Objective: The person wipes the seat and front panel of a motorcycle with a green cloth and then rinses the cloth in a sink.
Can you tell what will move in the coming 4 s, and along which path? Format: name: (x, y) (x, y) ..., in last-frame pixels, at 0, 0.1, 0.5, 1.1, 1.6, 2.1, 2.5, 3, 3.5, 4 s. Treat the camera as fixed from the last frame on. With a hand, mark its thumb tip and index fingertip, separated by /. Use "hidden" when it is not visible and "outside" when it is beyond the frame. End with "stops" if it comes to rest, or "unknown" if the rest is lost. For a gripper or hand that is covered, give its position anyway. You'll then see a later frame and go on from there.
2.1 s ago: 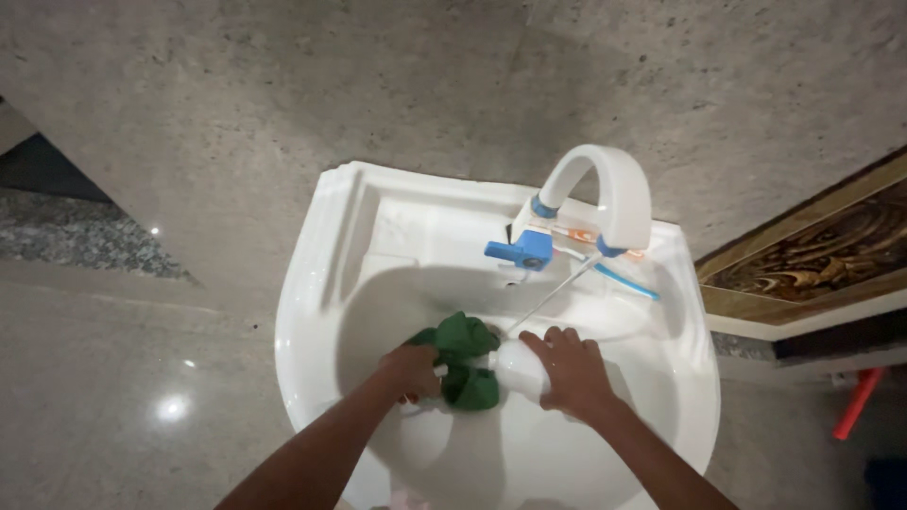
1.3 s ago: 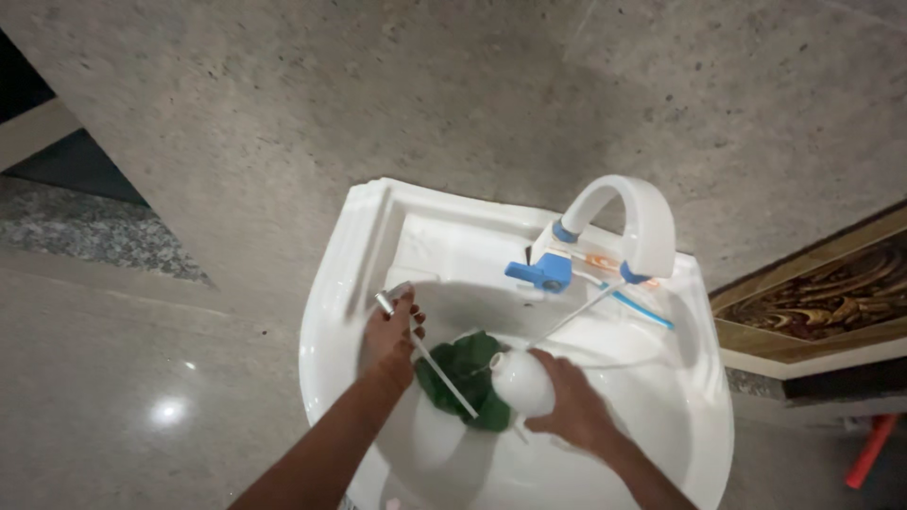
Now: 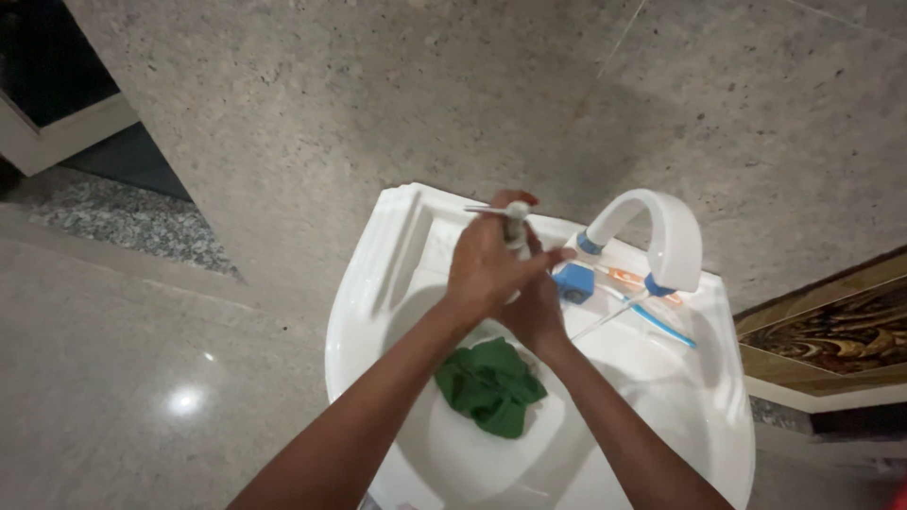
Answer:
green cloth: (490, 385) (490, 385) (490, 385) (490, 385) (487, 388) (553, 357) (557, 369) (559, 309) (558, 337) (559, 342)
white soap dispenser bottle: (513, 283) (502, 277) (486, 246) (477, 228) stops
silver soap pump with tube: (514, 220) (500, 217) (496, 195) (502, 172) stops
left hand: (558, 254)/(530, 213) (550, 244)/(516, 206) (505, 228)/(480, 183) (484, 253)/(451, 203) (469, 347)/(467, 343) (530, 300)/(559, 315) (535, 342)/(565, 316) (540, 277)/(573, 284) (539, 281)/(569, 299) (549, 293)/(570, 304)
right hand: (469, 296)/(519, 226) (465, 294)/(509, 225) (458, 275)/(499, 214) (477, 268)/(516, 223) (492, 359)/(500, 354) (568, 303)/(569, 287) (549, 323)/(552, 314) (539, 310)/(573, 289) (586, 286)/(583, 292) (593, 269)/(581, 300)

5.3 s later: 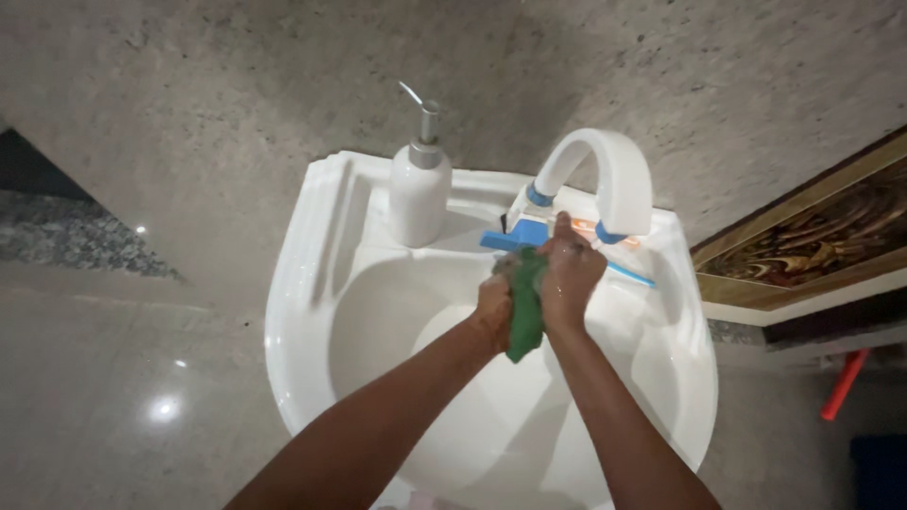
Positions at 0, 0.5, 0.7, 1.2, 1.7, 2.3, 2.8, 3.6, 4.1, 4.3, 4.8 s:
green cloth: (524, 302) (543, 279) (534, 294) (551, 279) (544, 287) (529, 291) (524, 311) (527, 306) (511, 300) (498, 309) (513, 358)
left hand: (529, 261)/(540, 256) (525, 233)/(563, 248) (522, 244)/(554, 253) (539, 233)/(567, 246) (531, 229)/(545, 252) (509, 241)/(525, 264) (523, 249)/(544, 257) (537, 273)/(532, 267) (528, 249)/(534, 250) (521, 239)/(521, 237) (476, 349)/(462, 322)
right hand: (564, 226)/(550, 253) (520, 265)/(558, 236) (542, 239)/(552, 252) (535, 249)/(570, 226) (579, 228)/(581, 243) (567, 222)/(553, 246) (535, 248)/(536, 261) (542, 309)/(547, 294) (516, 340)/(532, 299) (542, 310)/(540, 305) (528, 332)/(525, 312)

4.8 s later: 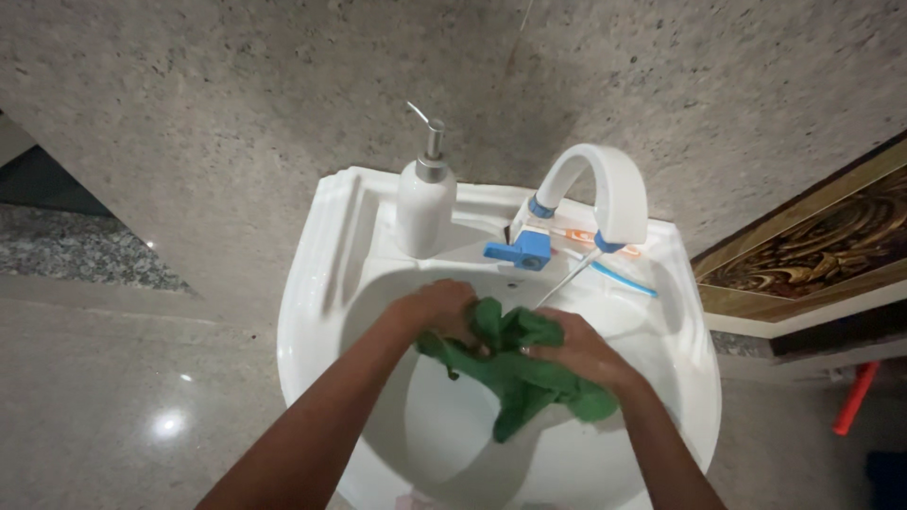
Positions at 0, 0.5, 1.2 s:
green cloth: (516, 366) (515, 335) (487, 390)
left hand: (480, 357)/(466, 331) (500, 340)/(475, 317) (541, 290)/(553, 288)
right hand: (530, 339)/(527, 320) (542, 342)/(541, 328) (606, 245)/(597, 251)

